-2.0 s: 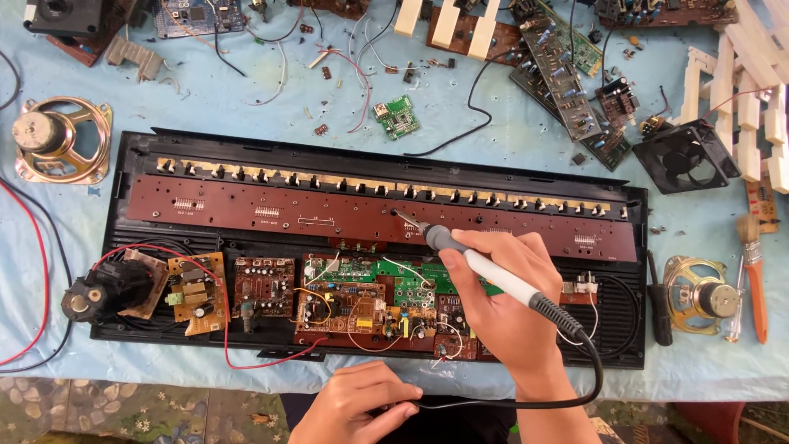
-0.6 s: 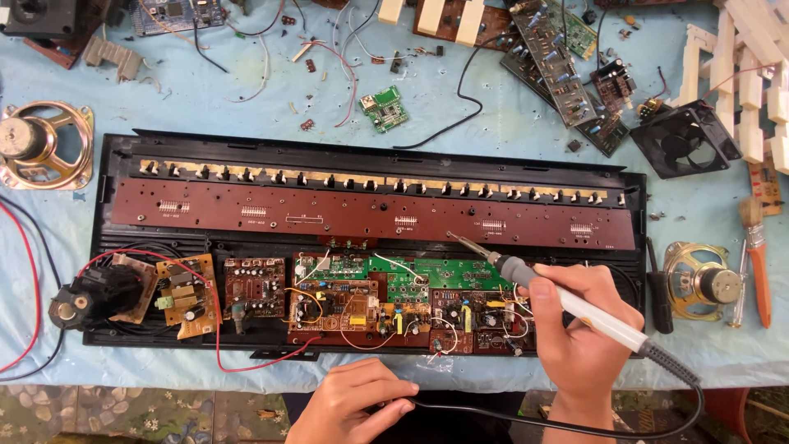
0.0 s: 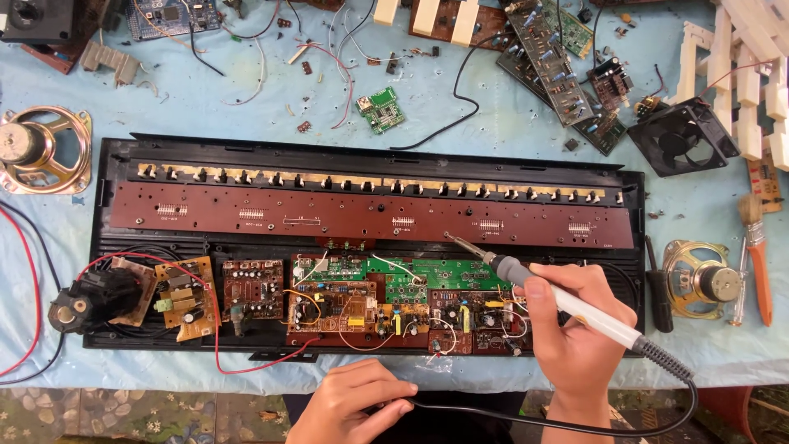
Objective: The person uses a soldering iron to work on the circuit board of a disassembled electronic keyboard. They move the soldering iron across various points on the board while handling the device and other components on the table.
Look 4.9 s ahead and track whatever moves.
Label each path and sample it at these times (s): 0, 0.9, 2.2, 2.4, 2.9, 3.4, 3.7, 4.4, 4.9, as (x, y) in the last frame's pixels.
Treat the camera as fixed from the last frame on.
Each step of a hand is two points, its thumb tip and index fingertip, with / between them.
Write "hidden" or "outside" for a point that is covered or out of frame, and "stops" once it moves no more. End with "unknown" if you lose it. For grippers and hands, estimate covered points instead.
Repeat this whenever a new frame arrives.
white and grey soldering iron with black cord: (555, 295) (601, 321) (588, 315) (588, 313) (586, 311) (610, 327) stops
right hand: (536, 279)/(538, 272) (592, 299)/(596, 292) (574, 296)/(576, 287) (574, 294)/(577, 286) (572, 292)/(574, 286) (602, 303)/(604, 301) (603, 300)/(602, 296) stops

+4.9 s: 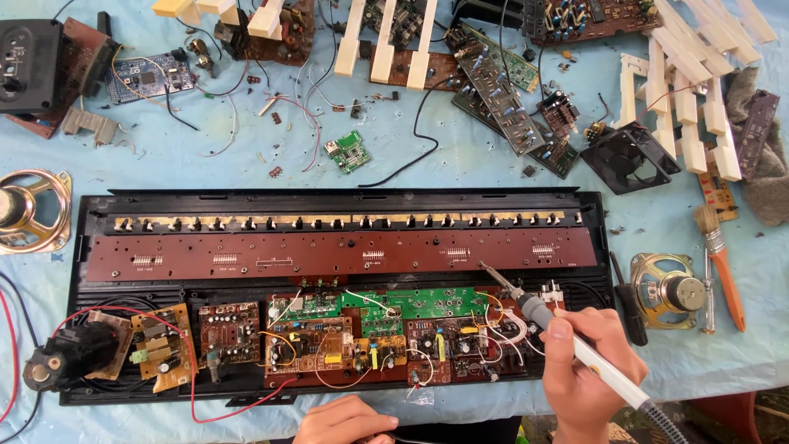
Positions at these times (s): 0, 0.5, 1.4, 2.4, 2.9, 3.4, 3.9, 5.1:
white and grey soldering iron with black cord: (570, 344) (569, 343) (632, 355) (611, 358) (605, 352) (603, 346) (604, 348) (550, 297)
right hand: (561, 319)/(563, 316) (561, 322)/(562, 317) (633, 331)/(631, 339) (609, 331)/(606, 341) (602, 324)/(602, 332) (596, 317)/(598, 327) (598, 324)/(599, 330) (526, 269)/(532, 281)

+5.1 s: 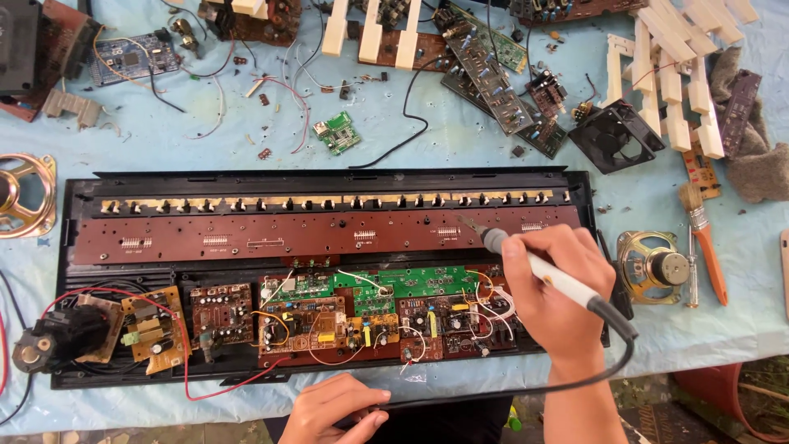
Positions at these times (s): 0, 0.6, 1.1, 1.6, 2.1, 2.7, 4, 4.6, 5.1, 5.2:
white and grey soldering iron with black cord: (536, 266) (489, 222) (482, 217) (460, 214) (445, 212) (434, 221) (420, 240) (410, 262) (366, 255) (365, 254)
left hand: (383, 406)/(386, 396) (375, 408)/(380, 375) (372, 407)/(374, 371) (370, 405)/(376, 378) (370, 403)/(375, 372) (366, 406)/(373, 370) (352, 416)/(374, 400) stops
right hand: (512, 240)/(519, 253) (464, 203)/(491, 229) (449, 218)/(469, 222) (425, 212)/(443, 216) (407, 219)/(432, 216) (416, 234)/(421, 211) (381, 229)/(388, 233) (363, 250)/(373, 250) (327, 253)/(335, 259) (325, 252)/(333, 259)

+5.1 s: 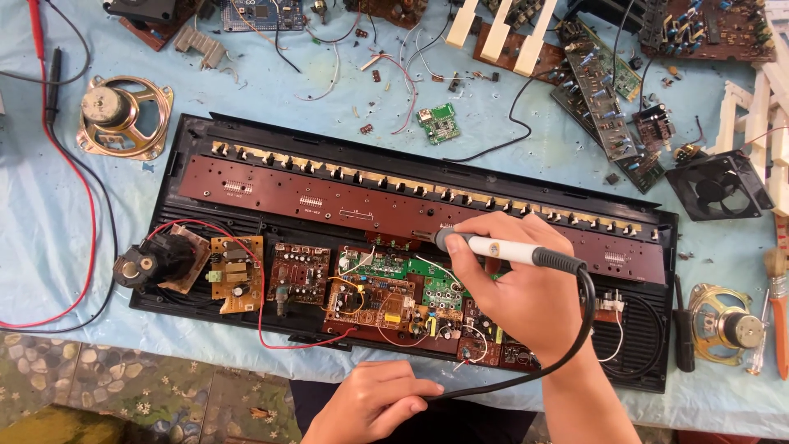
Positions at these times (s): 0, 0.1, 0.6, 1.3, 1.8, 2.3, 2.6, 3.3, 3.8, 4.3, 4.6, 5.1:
white and grey soldering iron with black cord: (491, 247) (490, 246) (496, 255) (514, 240) (489, 213) (478, 180) (477, 188) (478, 197) (479, 218) (455, 227) (451, 229) (479, 245)
left hand: (423, 401)/(438, 389) (422, 401)/(438, 389) (422, 402)/(439, 390) (422, 401)/(438, 389) (420, 394)/(435, 382) (402, 397)/(422, 348) (400, 397)/(431, 359) (405, 395)/(432, 365) (406, 393)/(431, 363) (405, 395)/(432, 376) stops
right hand: (452, 236)/(455, 244) (451, 235)/(453, 244) (456, 242)/(459, 244) (478, 225)/(481, 231) (452, 214)/(466, 215) (443, 200)/(458, 214) (445, 204)/(461, 217) (447, 203)/(468, 217) (437, 223)/(443, 217) (419, 227)/(422, 224) (417, 231)/(419, 229) (434, 236)/(434, 228)

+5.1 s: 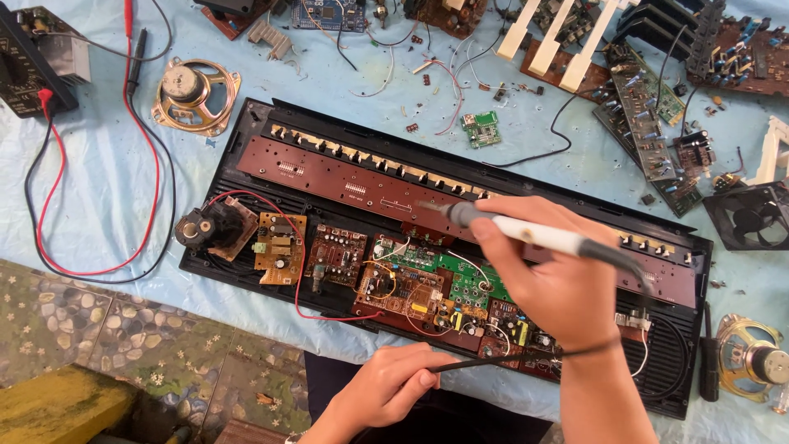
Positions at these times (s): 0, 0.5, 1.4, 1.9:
white and grey soldering iron with black cord: (524, 231) (725, 328) outside outside
left hand: (432, 375)/(456, 362) (436, 429)/(449, 410) outside outside
right hand: (482, 219)/(482, 212) (715, 362)/(722, 324) outside outside

